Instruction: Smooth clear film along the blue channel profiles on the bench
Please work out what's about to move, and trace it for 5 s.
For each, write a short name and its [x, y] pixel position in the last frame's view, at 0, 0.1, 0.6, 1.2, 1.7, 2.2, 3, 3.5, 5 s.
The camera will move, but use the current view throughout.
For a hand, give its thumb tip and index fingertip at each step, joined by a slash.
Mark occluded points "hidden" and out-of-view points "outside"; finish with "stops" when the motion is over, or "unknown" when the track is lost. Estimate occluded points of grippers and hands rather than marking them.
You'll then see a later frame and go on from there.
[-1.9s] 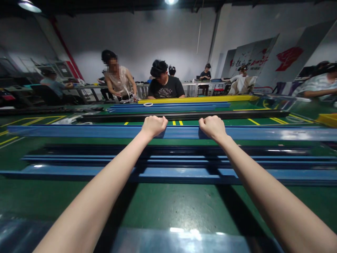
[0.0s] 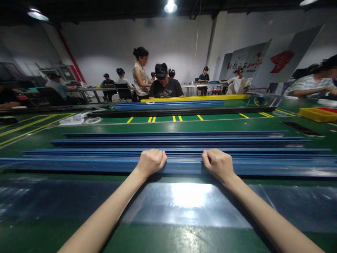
long blue channel profile: [182, 167] [181, 167] [176, 167] [185, 168] [166, 167] [159, 168] [137, 168] [129, 169] [126, 168]
left hand: [163, 153]/[159, 160] [163, 153]/[159, 161] [161, 154]/[158, 161] [201, 155]/[195, 154] [188, 153]/[186, 154] [170, 154]/[168, 156] [181, 157]/[179, 157] [170, 153]/[168, 158] [170, 154]/[168, 159]
right hand: [205, 151]/[207, 161] [204, 152]/[207, 161] [200, 154]/[203, 163] [219, 152]/[221, 155] [218, 157]/[218, 154] [226, 152]/[228, 158] [194, 153]/[196, 158] [189, 154]/[192, 157] [223, 153]/[224, 161]

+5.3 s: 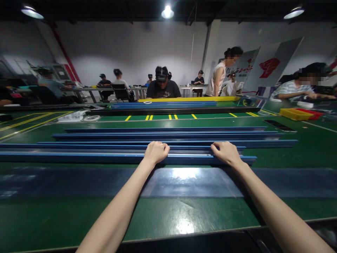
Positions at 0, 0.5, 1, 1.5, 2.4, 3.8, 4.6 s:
long blue channel profile: [125, 157] [124, 157] [111, 156] [109, 157] [113, 156] [111, 157] [115, 158]
left hand: [166, 145]/[164, 151] [166, 144]/[165, 151] [156, 144]/[155, 150] [156, 144]/[154, 148] [169, 148]/[168, 146] [188, 162]/[184, 163] [192, 170]/[187, 168]
right hand: [212, 145]/[213, 150] [212, 144]/[213, 148] [201, 144]/[203, 149] [199, 144]/[200, 149] [197, 147]/[198, 149] stops

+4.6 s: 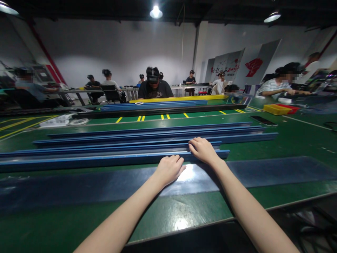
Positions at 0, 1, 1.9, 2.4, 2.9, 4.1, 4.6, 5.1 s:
clear plastic film sheet: [185, 179] [186, 166] [186, 152] [183, 150] [180, 152] [177, 151] stops
left hand: [185, 167]/[180, 166] [175, 152]/[170, 152] [171, 150]/[172, 149] [175, 153]/[175, 149] [174, 153]/[174, 146] [169, 150]/[168, 145] [170, 150]/[170, 146] [173, 152]/[172, 148]
right hand: [190, 145]/[190, 146] [187, 144]/[189, 147] [194, 139]/[196, 142] [202, 137]/[204, 141] [189, 142]/[190, 143] [206, 139]/[208, 145] [194, 141]/[198, 146] [192, 142]/[193, 146]

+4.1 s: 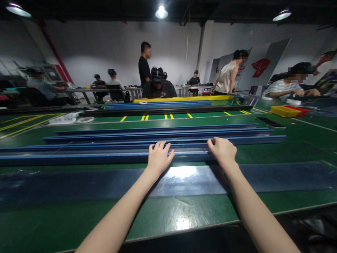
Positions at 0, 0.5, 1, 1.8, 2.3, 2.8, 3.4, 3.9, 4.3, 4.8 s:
clear plastic film sheet: [180, 151] [179, 151] [178, 152] [174, 154] [171, 153] [169, 153] [168, 152] [166, 152] [164, 153] [161, 153]
left hand: [172, 150]/[171, 145] [173, 150]/[173, 146] [176, 152]/[175, 148] [182, 157]/[181, 151] [173, 147]/[168, 152] [179, 153]/[177, 149] [176, 150]/[171, 152] [178, 152]/[174, 150] [181, 156]/[179, 151] [177, 150]/[171, 152]
right hand: [210, 140]/[212, 146] [198, 142]/[201, 147] [196, 142]/[197, 147] [191, 146]/[191, 150] [203, 139]/[205, 146] [193, 144]/[192, 149] [201, 139]/[202, 145] [198, 141]/[201, 148] [196, 143]/[197, 147] [201, 140]/[203, 147]

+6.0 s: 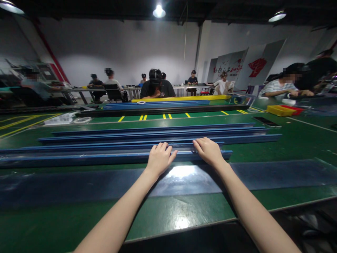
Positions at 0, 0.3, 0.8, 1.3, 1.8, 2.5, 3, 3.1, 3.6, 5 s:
long blue channel profile: [105, 159] [106, 159] [110, 157] [115, 157] stops
left hand: [176, 152]/[171, 151] [180, 156]/[177, 150] [181, 157]/[179, 150] [199, 156]/[194, 152] [197, 156]/[197, 150] [197, 156]/[197, 151] [198, 157]/[193, 151] [198, 157]/[194, 151] [195, 156]/[194, 150] [194, 156]/[191, 155]
right hand: [194, 142]/[196, 147] [193, 142]/[195, 147] [200, 137]/[198, 141] [223, 134]/[222, 141] [221, 138]/[218, 145] [221, 140]/[222, 147] [222, 140]/[223, 145] [221, 141]/[223, 148] [222, 143]/[224, 148] [223, 145]/[224, 148]

